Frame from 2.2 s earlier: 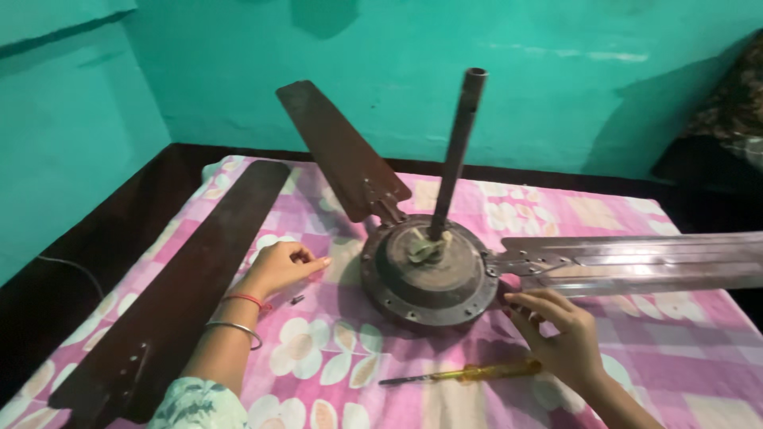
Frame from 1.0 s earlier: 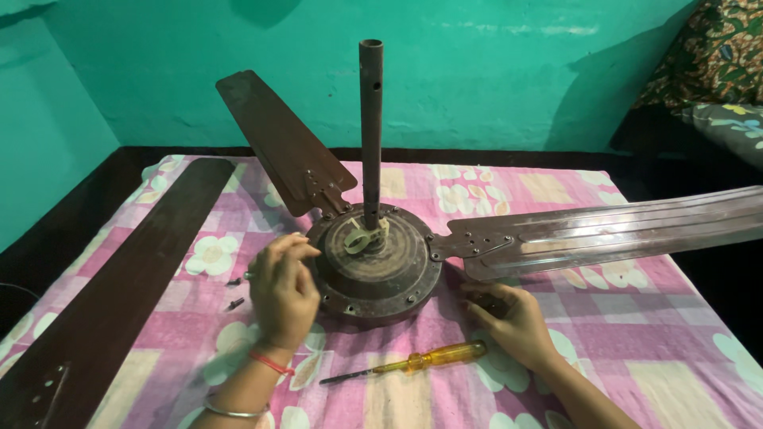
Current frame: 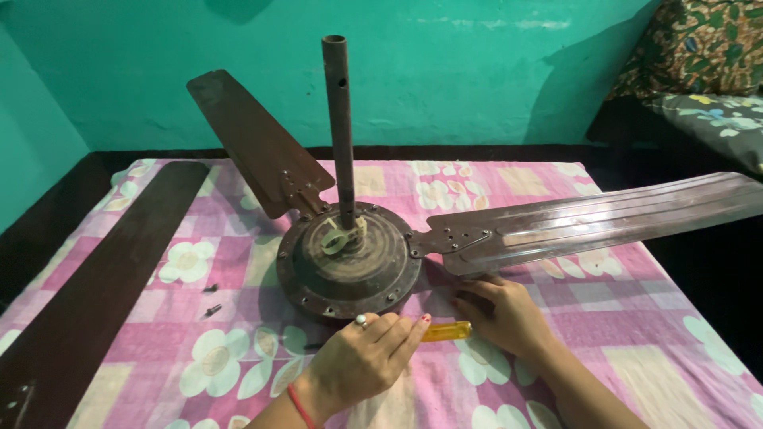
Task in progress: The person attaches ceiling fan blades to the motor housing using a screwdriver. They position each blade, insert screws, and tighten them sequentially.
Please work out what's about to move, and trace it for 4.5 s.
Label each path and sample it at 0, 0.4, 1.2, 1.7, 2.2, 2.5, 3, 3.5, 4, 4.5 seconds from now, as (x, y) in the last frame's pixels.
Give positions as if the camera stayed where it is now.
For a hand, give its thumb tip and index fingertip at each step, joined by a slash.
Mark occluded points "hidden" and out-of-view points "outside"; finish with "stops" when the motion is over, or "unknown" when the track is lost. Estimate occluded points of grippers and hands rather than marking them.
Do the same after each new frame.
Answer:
yellow-handled screwdriver: (399, 337) (404, 336) (373, 289) (383, 278) (390, 176) (412, 162) (403, 161) (385, 159) (406, 172) (404, 172)
left hand: (405, 347)/(420, 319) (409, 346)/(426, 319) (390, 298)/(373, 251) (400, 296)/(385, 216) (406, 180)/(384, 86) (403, 163)/(417, 82) (391, 158)/(394, 81) (392, 155)/(368, 62) (409, 169)/(398, 77) (407, 170)/(396, 77)
right hand: (461, 305)/(456, 286) (466, 307)/(453, 290) (449, 316)/(438, 299) (444, 313)/(438, 298) (436, 230)/(435, 216) (420, 229)/(418, 222) (416, 233)/(418, 222) (446, 208)/(443, 200) (429, 248)/(419, 239) (420, 249)/(409, 240)

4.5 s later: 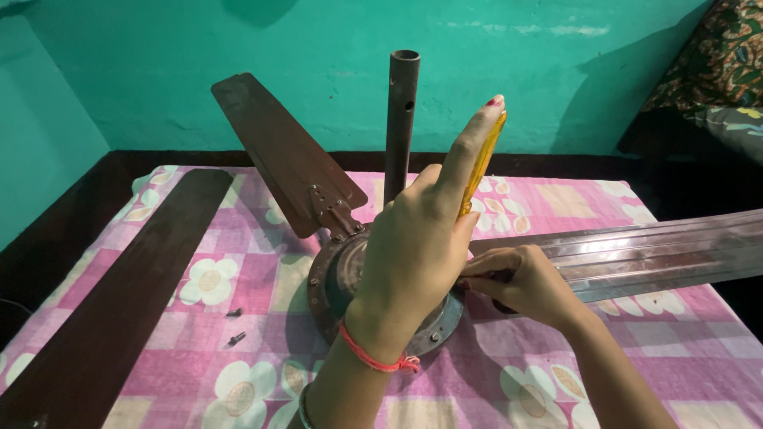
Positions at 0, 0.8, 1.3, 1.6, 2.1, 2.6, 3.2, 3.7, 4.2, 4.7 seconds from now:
yellow-handled screwdriver: (466, 205) (478, 206) (478, 206) (483, 210) (486, 213) (488, 209) (484, 210) (481, 210) (482, 210) (489, 204)
left hand: (478, 208)/(487, 105) (495, 206)/(493, 111) (495, 205)/(491, 117) (499, 208)/(498, 117) (502, 212)/(506, 121) (505, 204)/(506, 114) (492, 210)/(497, 123) (493, 213)/(496, 126) (498, 207)/(493, 116) (502, 207)/(501, 114)

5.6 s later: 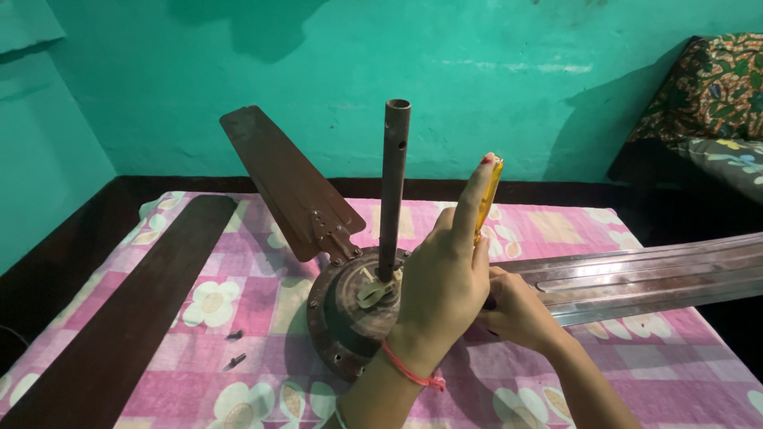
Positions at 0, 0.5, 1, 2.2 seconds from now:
left hand: (486, 240)/(482, 164) (491, 239)/(483, 163) (507, 234)/(493, 158) (500, 229)/(499, 151)

